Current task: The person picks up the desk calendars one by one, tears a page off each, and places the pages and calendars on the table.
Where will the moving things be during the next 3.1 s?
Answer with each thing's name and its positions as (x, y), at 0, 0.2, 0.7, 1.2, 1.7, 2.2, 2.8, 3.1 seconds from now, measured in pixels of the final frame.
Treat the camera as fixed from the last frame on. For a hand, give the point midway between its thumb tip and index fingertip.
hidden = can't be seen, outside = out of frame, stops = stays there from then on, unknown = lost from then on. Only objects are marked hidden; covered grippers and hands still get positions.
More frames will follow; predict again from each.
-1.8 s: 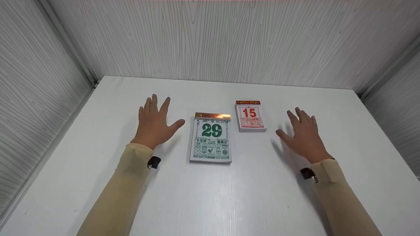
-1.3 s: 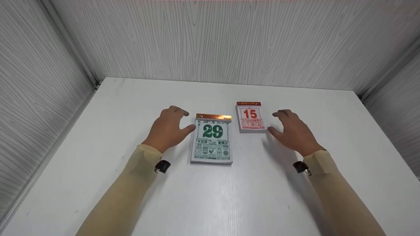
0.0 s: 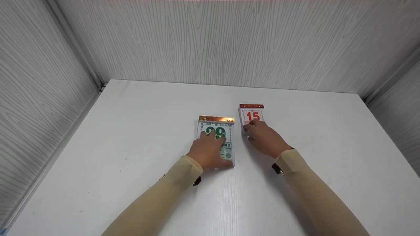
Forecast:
small red tear-off calendar: (253, 120) (254, 121) (257, 124) (260, 129) (261, 130) (270, 134) (278, 136) (278, 136)
left hand: (227, 149) (227, 149) (227, 148) (227, 148) (227, 148) (227, 149) (226, 146) (211, 135)
right hand: (242, 132) (243, 133) (247, 138) (249, 141) (249, 139) (259, 143) (265, 145) (261, 143)

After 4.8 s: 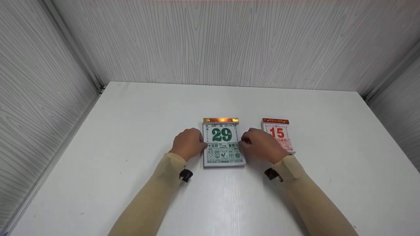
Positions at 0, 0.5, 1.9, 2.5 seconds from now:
left hand: (201, 142) (207, 142) stops

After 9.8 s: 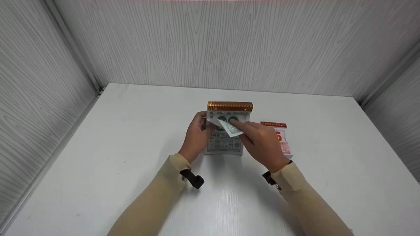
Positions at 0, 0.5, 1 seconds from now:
large green tear-off calendar: (227, 128) (229, 133) (234, 135)

